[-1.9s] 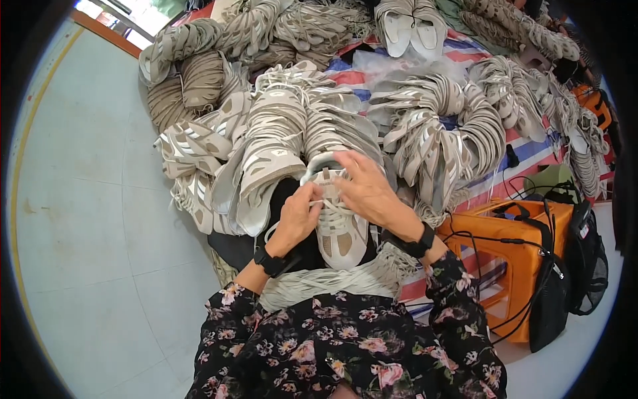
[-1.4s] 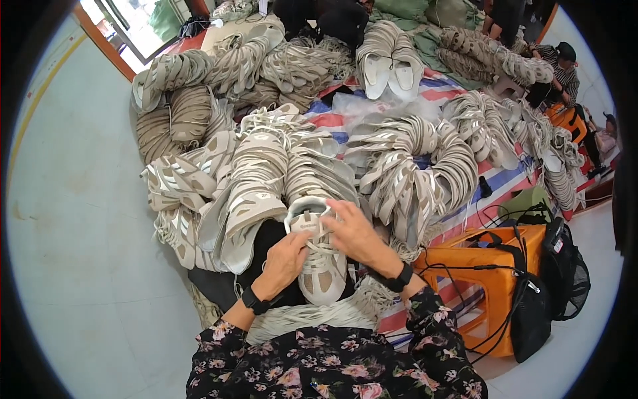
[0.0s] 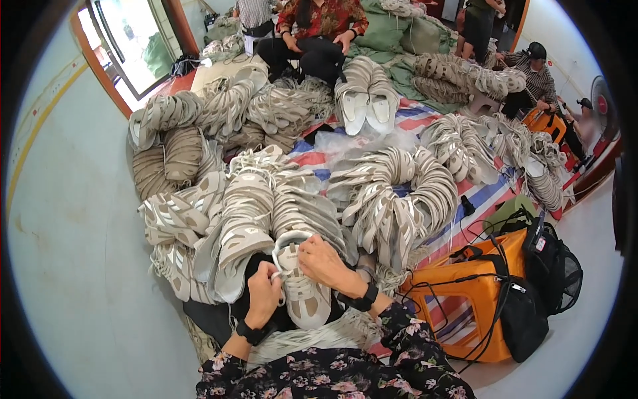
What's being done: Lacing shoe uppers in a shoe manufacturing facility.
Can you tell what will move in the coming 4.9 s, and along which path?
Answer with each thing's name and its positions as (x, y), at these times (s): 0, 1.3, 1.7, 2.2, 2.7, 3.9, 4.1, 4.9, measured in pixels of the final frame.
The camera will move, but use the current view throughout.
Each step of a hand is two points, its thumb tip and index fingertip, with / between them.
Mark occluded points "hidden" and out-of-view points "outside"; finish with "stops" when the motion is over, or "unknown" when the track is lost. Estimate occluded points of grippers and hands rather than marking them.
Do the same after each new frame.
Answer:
left hand: (275, 277)/(273, 275) (117, 324)/(117, 325) (261, 291)/(257, 279) (289, 270)/(283, 265) (288, 267)/(285, 263) (289, 266)/(281, 264) (286, 267)/(280, 263) (234, 300)/(229, 306)
right hand: (304, 264)/(303, 258) (309, 267)/(298, 259) (327, 264)/(327, 261) (319, 268)/(320, 266) (317, 269)/(318, 264) (314, 267)/(317, 266) (315, 279)/(320, 280) (370, 240)/(375, 242)

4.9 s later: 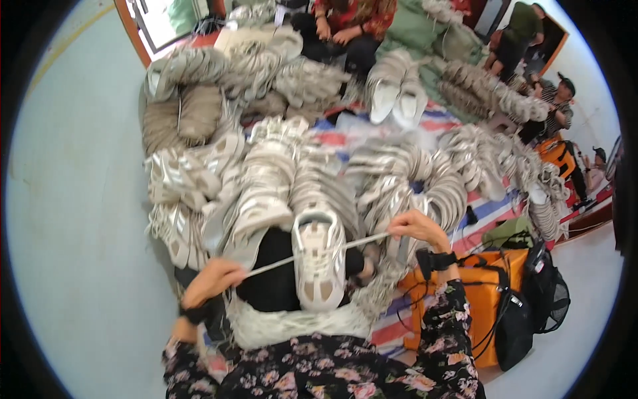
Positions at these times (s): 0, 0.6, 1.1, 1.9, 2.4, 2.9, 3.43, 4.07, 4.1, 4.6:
left hand: (243, 274)/(235, 280) (116, 299)/(115, 297) (142, 272)/(143, 264) (319, 238)/(324, 239) (330, 241)/(331, 239) (298, 251)/(299, 254) (300, 248)/(297, 250) (299, 252)/(299, 250) (299, 252)/(299, 250) (296, 259)/(298, 256)
right hand: (391, 231)/(394, 234) (506, 187)/(509, 186) (462, 229)/(462, 222) (341, 253)/(337, 252) (335, 252)/(338, 247) (316, 246)/(315, 241) (315, 249)/(310, 246) (394, 195)/(396, 198) (415, 184)/(416, 188) (325, 240)/(323, 236)

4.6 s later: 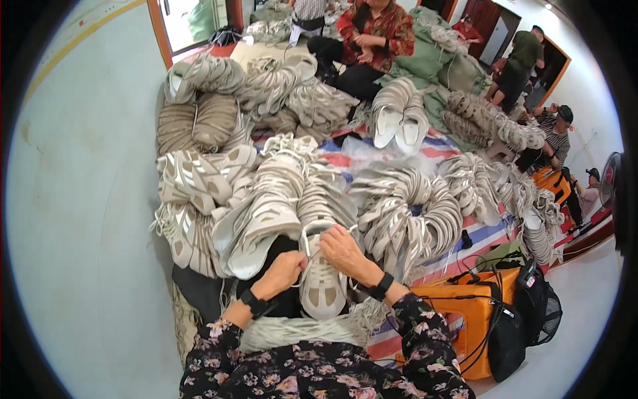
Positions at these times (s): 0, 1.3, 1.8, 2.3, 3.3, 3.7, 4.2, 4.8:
white shoelace: (321, 265) (317, 264) (321, 265) (321, 265) (323, 264) (327, 267) (325, 262) (338, 261)
left hand: (299, 267)/(301, 264) (296, 254)/(292, 248) (296, 251)/(294, 246) (297, 257)/(301, 243) (311, 246)/(312, 240) (333, 256)/(332, 255) (293, 245)/(296, 236) (327, 258)/(326, 256)
right hand: (328, 251)/(326, 247) (319, 256)/(320, 253) (332, 242)/(335, 238) (330, 242)/(330, 237) (348, 254)/(345, 238) (342, 262)/(343, 247) (341, 252)/(341, 245) (392, 246)/(388, 238)

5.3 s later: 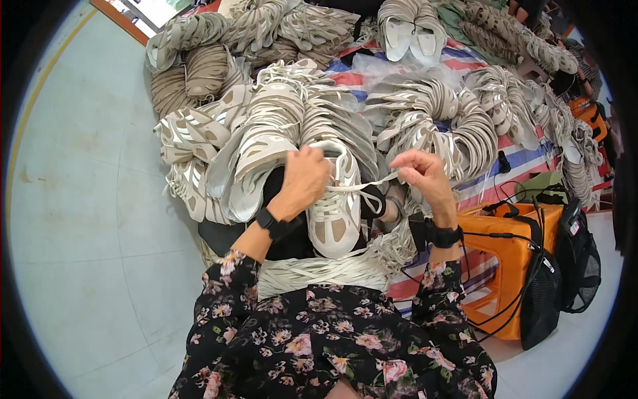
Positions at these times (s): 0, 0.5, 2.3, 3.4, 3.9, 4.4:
white shoelace: (344, 190) (325, 186) (311, 187) (333, 196) (332, 200) (324, 200)
left hand: (323, 174)/(321, 173) (168, 213)/(164, 197) (156, 240)/(155, 236) (327, 171)/(333, 171) (340, 174)/(345, 176) (308, 188)/(310, 192)
right hand: (398, 171)/(394, 166) (390, 148)/(389, 137) (521, 104)/(522, 102) (355, 182)/(355, 182) (352, 179)/(353, 183) (325, 184)/(321, 177)

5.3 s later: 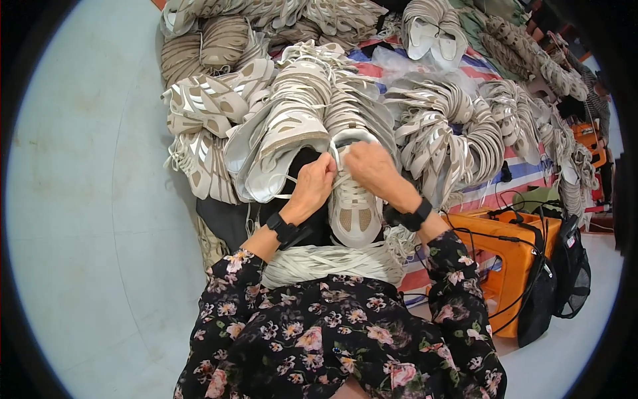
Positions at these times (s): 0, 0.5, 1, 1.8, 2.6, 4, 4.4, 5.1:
white shoelace: (350, 185) (353, 181) (355, 185) (346, 172) (351, 169) (354, 173) (353, 176) (353, 184)
left hand: (329, 169)/(329, 169) (326, 159)/(327, 152) (357, 166)/(362, 161) (192, 158)/(192, 158) (303, 162)/(302, 161) (218, 187)/(219, 181) (337, 140)/(341, 137) (366, 154)/(369, 156)
right hand: (354, 167)/(357, 167) (378, 157)/(372, 138) (375, 172)/(378, 155) (369, 158)/(369, 153) (409, 151)/(409, 150) (465, 173)/(460, 158) (380, 164)/(379, 169) (379, 161)/(380, 166)

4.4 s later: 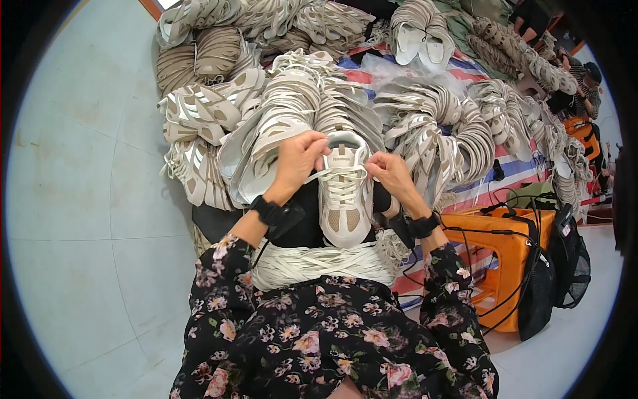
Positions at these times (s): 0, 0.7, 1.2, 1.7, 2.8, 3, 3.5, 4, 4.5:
left hand: (326, 143)/(329, 140) (355, 156)/(358, 158) (317, 170)/(316, 171) (324, 166)/(320, 168) (350, 158)/(353, 155) (352, 163)/(352, 161) (254, 158)/(253, 158) (267, 178)/(264, 158) (316, 186)/(316, 176)
right hand: (369, 166)/(369, 171) (368, 163)/(369, 168) (339, 164)/(337, 157) (339, 170)/(333, 163) (362, 166)/(357, 148) (361, 164)/(357, 153) (367, 163)/(361, 151) (373, 187)/(363, 159) (358, 177)/(360, 167)

